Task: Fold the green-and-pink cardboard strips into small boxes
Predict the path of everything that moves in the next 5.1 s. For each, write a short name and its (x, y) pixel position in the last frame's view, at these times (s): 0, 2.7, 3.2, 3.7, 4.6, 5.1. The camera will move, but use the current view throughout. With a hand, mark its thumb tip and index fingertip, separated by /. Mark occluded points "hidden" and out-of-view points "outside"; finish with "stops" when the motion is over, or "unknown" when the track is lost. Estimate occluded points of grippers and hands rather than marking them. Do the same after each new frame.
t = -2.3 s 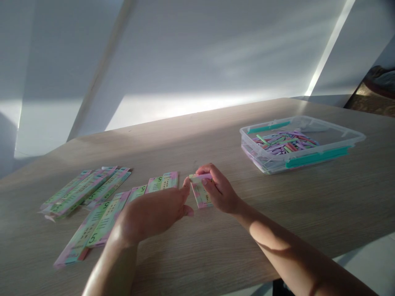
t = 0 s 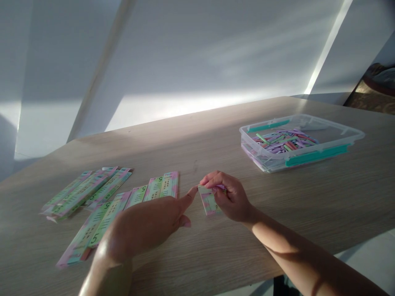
right hand: (214, 190)/(209, 191) (227, 187)/(210, 185) (216, 190)/(209, 185) (216, 181)/(213, 176) (221, 173)/(214, 167) (222, 173)/(217, 174)

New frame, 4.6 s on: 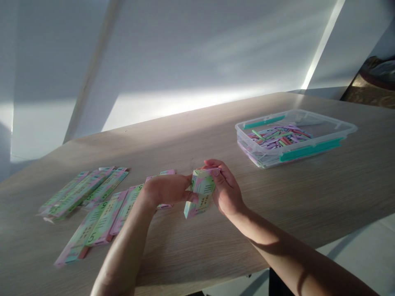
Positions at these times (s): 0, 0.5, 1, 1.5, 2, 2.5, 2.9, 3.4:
green-and-pink cardboard box: (200, 192) (200, 195) (198, 196) (200, 191) (198, 191) (195, 186) (195, 186) (194, 181)
left hand: (195, 200)/(191, 199) (196, 204)/(197, 202) (193, 204)/(193, 204) (189, 204)/(199, 186) (188, 199)/(191, 198) unknown
right hand: (213, 170)/(207, 164) (215, 170)/(210, 171) (210, 177)/(211, 178) (205, 194)/(204, 188) (200, 185)/(200, 182) (196, 180)/(191, 175) (195, 182)/(192, 177) (196, 192)/(195, 183)

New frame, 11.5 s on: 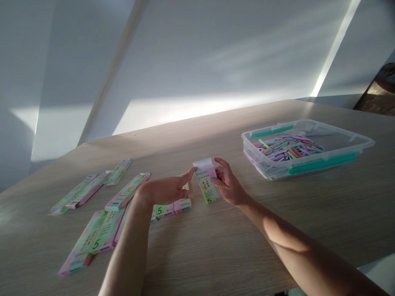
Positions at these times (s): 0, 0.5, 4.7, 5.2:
right hand: (211, 180)/(213, 159) (215, 182)/(212, 169) (206, 187)/(205, 186) (206, 186)/(212, 161)

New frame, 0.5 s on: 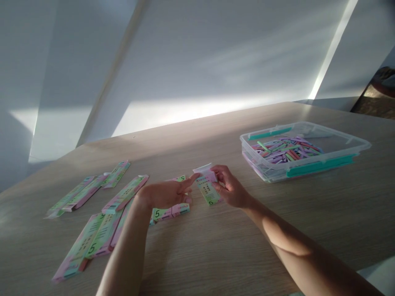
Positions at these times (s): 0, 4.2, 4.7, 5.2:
right hand: (214, 185)/(210, 172) (204, 190)/(204, 189) (205, 188)/(210, 163) (207, 186)/(212, 168)

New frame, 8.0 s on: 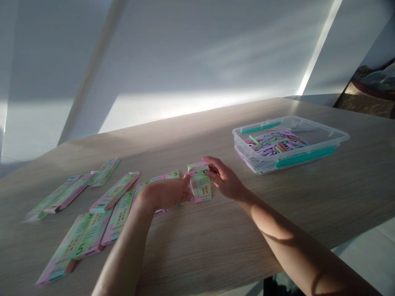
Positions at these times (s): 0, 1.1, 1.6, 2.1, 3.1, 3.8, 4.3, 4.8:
green-and-pink cardboard box: (200, 182) (205, 197) (202, 205) (200, 185) (201, 183) (198, 184) (198, 185) (201, 192)
right hand: (207, 173)/(201, 160) (210, 172)/(199, 165) (204, 186)/(194, 163) (202, 181)/(196, 167) (205, 180)/(194, 167) (207, 171)/(196, 167) (203, 174)/(196, 169) (201, 182)/(193, 172)

